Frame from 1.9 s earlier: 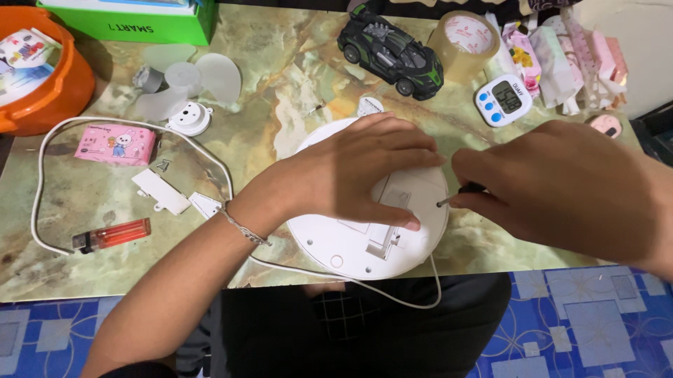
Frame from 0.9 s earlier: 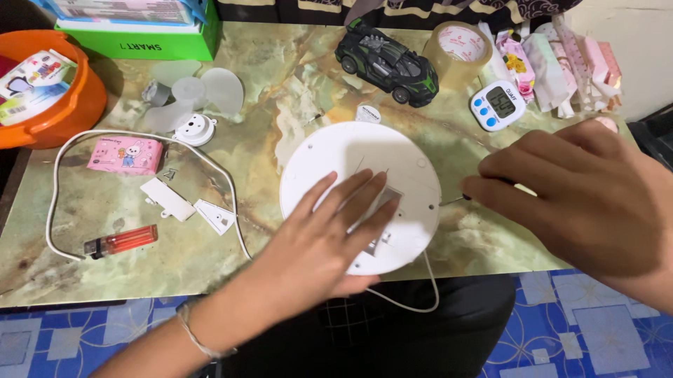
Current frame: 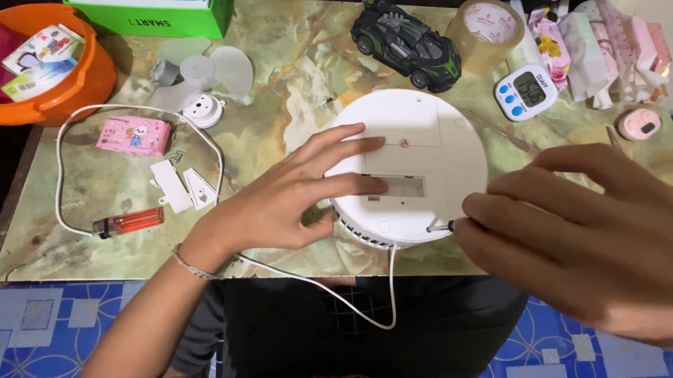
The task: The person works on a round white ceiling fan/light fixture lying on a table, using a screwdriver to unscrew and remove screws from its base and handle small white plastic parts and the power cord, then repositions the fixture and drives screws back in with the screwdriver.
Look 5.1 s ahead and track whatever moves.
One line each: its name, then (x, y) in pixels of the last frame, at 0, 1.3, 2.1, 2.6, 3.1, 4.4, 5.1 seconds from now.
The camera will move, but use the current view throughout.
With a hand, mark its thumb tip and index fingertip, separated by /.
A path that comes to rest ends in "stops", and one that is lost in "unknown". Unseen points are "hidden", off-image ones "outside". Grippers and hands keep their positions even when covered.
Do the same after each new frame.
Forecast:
round white fan body: (406, 168) (401, 170) (399, 167) (399, 168) (397, 167) (391, 163) (407, 168)
black-handled screwdriver: (452, 225) (461, 213) (461, 221) (447, 221) (433, 221) (486, 212) (463, 214)
left hand: (328, 220)/(381, 193) (359, 239)/(367, 190) (360, 240)/(368, 191) (360, 239)/(367, 189) (363, 237)/(363, 189) (355, 198)/(344, 196) (355, 185)/(355, 185)
right hand: (508, 261)/(467, 224) (488, 224)/(478, 198) (497, 254)/(447, 221) (484, 260)/(458, 226) (449, 232)/(460, 203) (509, 226)/(499, 196) (515, 243)/(451, 218)

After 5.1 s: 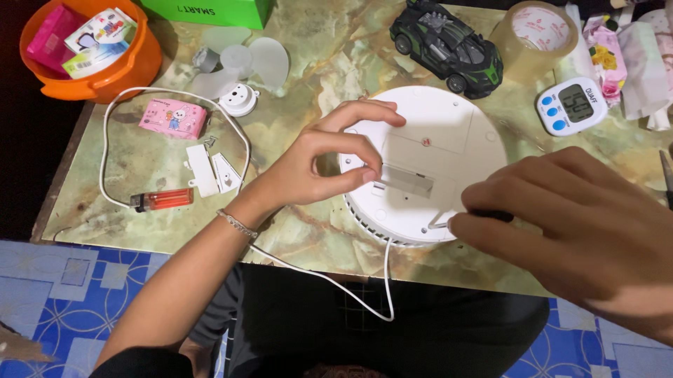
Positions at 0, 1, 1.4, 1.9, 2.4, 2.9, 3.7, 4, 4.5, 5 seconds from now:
round white fan body: (423, 166) (419, 168) (414, 167) (401, 167) (384, 170) (385, 164) (392, 165) (388, 167) (401, 166) (380, 165)
black-handled screwdriver: (473, 216) (433, 227) (438, 221) (444, 208) (443, 198) (463, 200) (427, 215) (431, 213) (439, 207) (480, 197)
left hand: (370, 178)/(371, 178) (370, 179)/(384, 150) (370, 173)/(384, 150) (374, 170)/(395, 137) (373, 168)/(391, 136) (375, 167)/(392, 138) (379, 171)/(391, 136) (382, 177)/(381, 108) (388, 179)/(384, 111) (397, 198)/(367, 114)
right hand: (524, 250)/(460, 219) (483, 258)/(443, 210) (493, 253)/(459, 214) (451, 226)/(486, 209) (454, 213)/(468, 185) (500, 230)/(448, 192) (493, 233)/(444, 195) (497, 233)/(466, 193) (506, 232)/(483, 203) (500, 209)/(512, 204)

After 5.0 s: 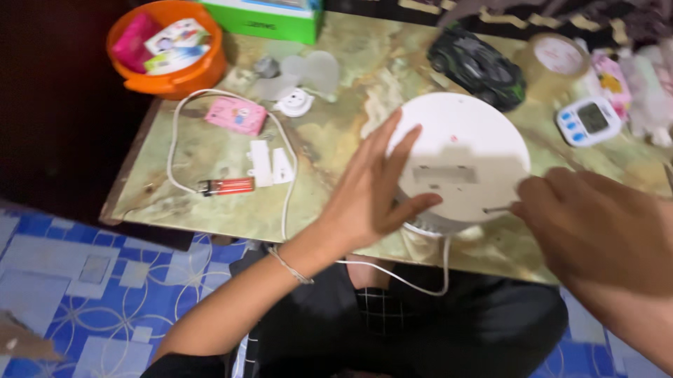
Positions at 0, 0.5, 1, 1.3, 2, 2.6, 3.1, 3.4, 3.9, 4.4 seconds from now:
black-handled screwdriver: (511, 208) (530, 108) (525, 111) (522, 113) (513, 118) (597, 116) (557, 146) (577, 145) (536, 193) (526, 195)
white rectangular battery cover: (260, 163) (260, 163) (260, 163) (259, 149) (262, 156) (412, 113) (465, 85) (443, 116) (458, 174) (466, 185)
left hand: (438, 204)/(415, 127) (450, 218)/(399, 154) (251, 159)/(242, 134) (254, 159)/(237, 132) (253, 145)/(245, 118) (378, 126)/(368, 104) (438, 92)/(425, 86) (452, 107)/(439, 102) (460, 182)/(447, 172) (454, 189)/(456, 178)
right hand: (530, 218)/(541, 214) (541, 112)/(533, 127) (508, 123)/(500, 133) (510, 119)/(504, 129) (511, 128)/(501, 139) (606, 119)/(576, 126) (524, 152)/(549, 143) (526, 146)/(545, 133) (491, 186)/(507, 153) (490, 208)/(492, 168)

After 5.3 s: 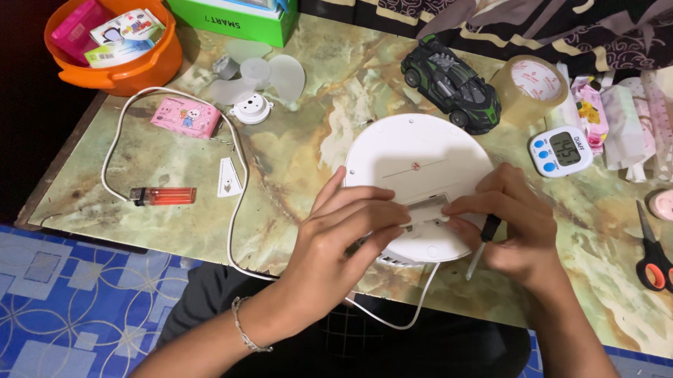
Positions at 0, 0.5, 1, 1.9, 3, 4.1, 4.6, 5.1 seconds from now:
black-handled screwdriver: (487, 233) (492, 246) (493, 246) (494, 247) (485, 231) (490, 205) (504, 177) (496, 183)
white rectangular battery cover: (419, 215) (423, 211) (423, 212) (422, 213) (417, 207) (416, 199) (414, 197) (409, 198)
left hand: (392, 237)/(399, 223) (392, 243)/(405, 232) (395, 242)/(405, 233) (380, 247)/(402, 233) (390, 234)/(398, 180) (395, 219)/(407, 175) (389, 214)/(407, 172) (383, 210)/(385, 118)
right hand: (449, 225)/(454, 204) (450, 224)/(457, 206) (446, 227)/(456, 208) (446, 231)/(454, 212) (443, 229)/(449, 212) (459, 201)/(470, 193) (443, 202)/(483, 158) (430, 206)/(481, 170)

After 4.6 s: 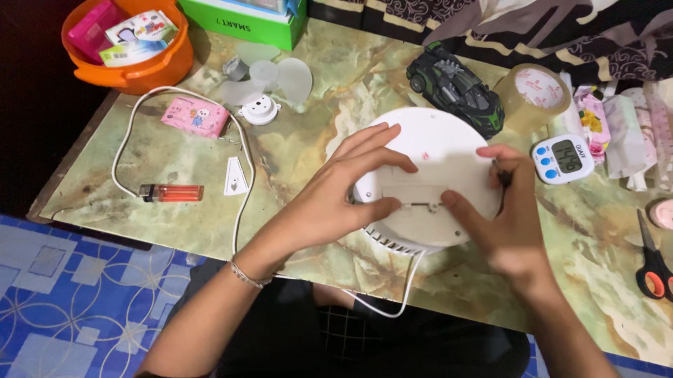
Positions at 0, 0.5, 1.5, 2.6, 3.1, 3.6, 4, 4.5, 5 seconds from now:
round white fan body: (427, 180) (424, 181) (408, 186) (411, 181) (408, 179) stops
black-handled screwdriver: (504, 176) (496, 182) (474, 176) (472, 123) (469, 124) (468, 126) (481, 124) (486, 123) (494, 199)
white rectangular battery cover: (416, 195) (411, 197) (394, 202) (392, 195) stops
left hand: (391, 210)/(410, 170) (386, 207)/(388, 118) (381, 198)/(361, 118) (220, 135)/(224, 125) (221, 133)/(224, 127) (214, 130)/(217, 116) (217, 133)/(216, 120) (220, 133)/(218, 114) (360, 159)/(359, 163)
right hand: (444, 201)/(484, 158) (431, 204)/(481, 169) (415, 197)/(457, 172) (460, 119)/(452, 133) (456, 123)/(450, 135) (455, 124)/(449, 134) (469, 119)/(461, 132) (475, 115)/(466, 126) (430, 162)/(477, 167)

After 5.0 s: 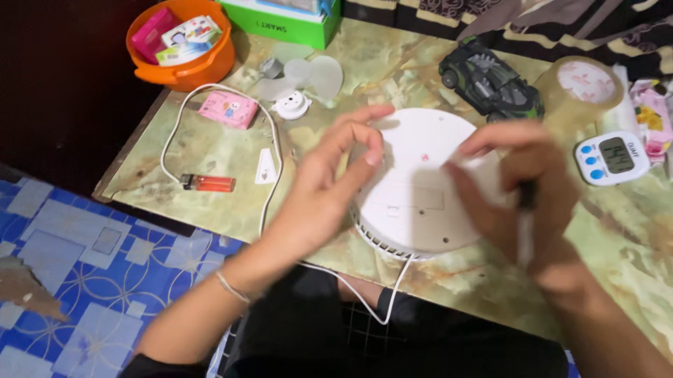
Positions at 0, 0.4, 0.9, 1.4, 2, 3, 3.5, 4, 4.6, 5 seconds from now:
black-handled screwdriver: (526, 205) (481, 221) (513, 216) (486, 203) (491, 207) (495, 154) (479, 174) stops
small metal screw: hidden (427, 152) (426, 163) (424, 204) (425, 208) (424, 206) (424, 206) (424, 207) (432, 205) (436, 200)
left hand: (380, 157)/(380, 161) (422, 157)/(424, 156) (420, 165)/(421, 160) (398, 200)/(400, 179) (398, 203)/(398, 181) (410, 212)/(418, 203) (409, 214)/(418, 203) (411, 215)/(417, 204) (425, 218)/(421, 207) (429, 213)/(426, 208)
right hand: (457, 162)/(506, 169) (418, 164)/(472, 184) (435, 177)/(491, 179) (445, 212)/(467, 203) (443, 216)/(472, 210) (516, 145)/(521, 133) (486, 169)/(505, 155) (481, 175)/(500, 160) (466, 172)/(500, 157) (473, 177)/(502, 143)

